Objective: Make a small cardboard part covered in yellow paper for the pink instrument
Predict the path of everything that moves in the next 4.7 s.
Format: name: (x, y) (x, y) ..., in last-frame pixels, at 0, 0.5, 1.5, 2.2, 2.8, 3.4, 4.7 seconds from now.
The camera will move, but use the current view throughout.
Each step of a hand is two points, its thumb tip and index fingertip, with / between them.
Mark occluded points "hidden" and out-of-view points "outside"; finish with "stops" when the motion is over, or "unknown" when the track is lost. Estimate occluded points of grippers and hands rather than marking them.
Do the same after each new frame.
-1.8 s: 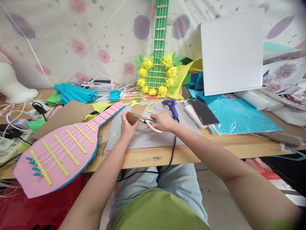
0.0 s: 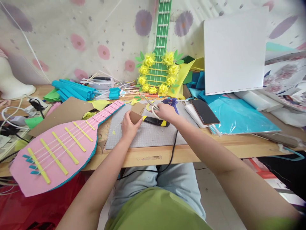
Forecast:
pink paper instrument: (60, 146) (60, 146) hidden (76, 132) (77, 131) (72, 132) (76, 130)
small brown cardboard piece: (135, 118) (135, 118) (139, 118) (150, 116) (152, 118) (152, 121) (150, 119)
right hand: (151, 111)/(157, 111) (149, 111)/(151, 110) (146, 118)/(146, 117) (151, 119)/(153, 115) (151, 118)/(154, 116) (149, 121)/(153, 115) (145, 119)/(150, 113)

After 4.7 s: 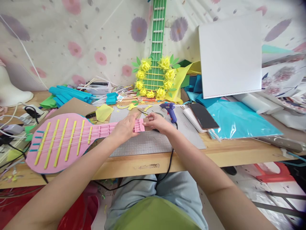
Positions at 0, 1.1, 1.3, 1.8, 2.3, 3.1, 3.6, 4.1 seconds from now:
pink paper instrument: (69, 139) (69, 139) (73, 139) (72, 140) (66, 142) (48, 152) (47, 153) (52, 153)
small brown cardboard piece: (147, 125) (148, 123) (150, 123) (150, 123) (145, 123) (131, 122) (130, 121) (135, 124)
brown cardboard rectangle: (133, 112) (133, 112) (133, 112) (133, 112) (133, 112) (133, 112) (139, 109) (144, 107)
left hand: (137, 133)/(139, 114) (140, 134)/(139, 114) (142, 134)/(142, 117) (142, 132)/(142, 118) (137, 131)/(138, 119) (125, 129)/(124, 120) (124, 128)/(122, 119) (128, 131)/(126, 121)
right hand: (142, 125)/(147, 119) (151, 125)/(151, 117) (151, 125)/(151, 117) (150, 125)/(151, 118) (149, 123)/(150, 118) (142, 115)/(139, 112) (136, 108)/(135, 106) (151, 109)/(151, 106)

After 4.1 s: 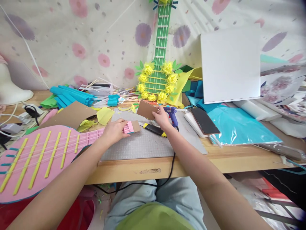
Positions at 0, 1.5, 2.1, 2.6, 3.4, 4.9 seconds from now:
brown cardboard rectangle: (147, 110) (140, 121) (139, 122) (139, 122) (138, 122) (144, 118)
right hand: (153, 113)/(153, 109) (143, 127)/(143, 127) (142, 127)/(142, 128) (142, 127)/(144, 129) (141, 130)/(141, 126) (144, 127)/(147, 118)

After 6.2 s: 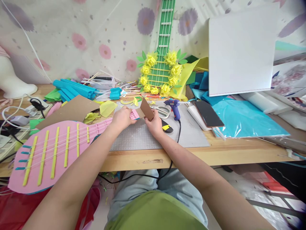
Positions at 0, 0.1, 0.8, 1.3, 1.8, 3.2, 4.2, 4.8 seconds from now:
pink paper instrument: (63, 148) (63, 147) (60, 149) (57, 151) stops
small brown cardboard piece: (140, 113) (140, 113) (138, 112) (131, 111) hidden (131, 111) stops
brown cardboard rectangle: (147, 109) (146, 109) (149, 107) (146, 110) (145, 116) (142, 125) stops
black and yellow utility knife: (166, 127) (166, 127) (166, 127) hidden hidden (148, 120) stops
left hand: (136, 121)/(132, 115) (136, 121)/(132, 114) (134, 119)/(130, 112) (131, 117)/(124, 109) (144, 124)/(143, 106) (145, 132)/(143, 125) stops
right hand: (146, 118)/(149, 111) (146, 118)/(148, 111) (147, 115)/(153, 110) (146, 118)/(150, 110) (146, 120)/(148, 113) (149, 123)/(143, 116) stops

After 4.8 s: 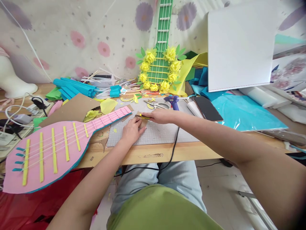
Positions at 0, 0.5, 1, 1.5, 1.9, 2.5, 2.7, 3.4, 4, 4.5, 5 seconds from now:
brown cardboard rectangle: (141, 122) (140, 120) (141, 119) (141, 119) (142, 122) (142, 122) (142, 122) (141, 120) (142, 119) (141, 115) (140, 118)
black and yellow utility knife: (146, 116) (151, 118) (158, 120) (161, 119) (147, 117) (147, 117) (147, 116) (152, 118) (163, 121) (161, 110) (163, 116)
left hand: (145, 127)/(143, 122) (145, 127)/(142, 122) (145, 127)/(142, 122) (144, 127)/(142, 122) (145, 127)/(142, 121) (145, 127)/(142, 121) (145, 127)/(143, 122) (145, 127)/(142, 122) (145, 127)/(142, 122) (142, 122)/(139, 112) (139, 126)/(141, 115)
right hand: (150, 118)/(141, 115) (155, 121)/(147, 117) (163, 123)/(153, 118) (166, 122)/(157, 116) (149, 121)/(142, 114) (149, 121)/(142, 114) (149, 119)/(141, 114) (156, 119)/(147, 116) (167, 122)/(157, 117) (159, 117)/(155, 110) (145, 107)/(140, 104)

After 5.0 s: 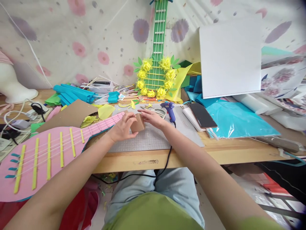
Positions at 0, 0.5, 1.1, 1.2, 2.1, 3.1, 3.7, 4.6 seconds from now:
brown cardboard rectangle: (137, 124) (134, 131) (135, 128) (136, 126) (140, 125) stops
black and yellow utility knife: (159, 122) (162, 127) (150, 113) (152, 115) (149, 125) (148, 124) (151, 127) (160, 133)
brown cardboard offcut: (142, 119) (147, 118) (145, 105) stops
left hand: (135, 132)/(137, 121) (132, 137)/(137, 128) (137, 134)/(138, 126) (135, 134)/(142, 126) (139, 130)/(141, 124) stops
right hand: (141, 114)/(137, 110) (145, 113)/(144, 114) (151, 116)/(150, 108) (154, 118)/(153, 112) (146, 123)/(141, 118) (147, 124)/(139, 120) (150, 126)/(142, 121) (158, 132)/(149, 126)

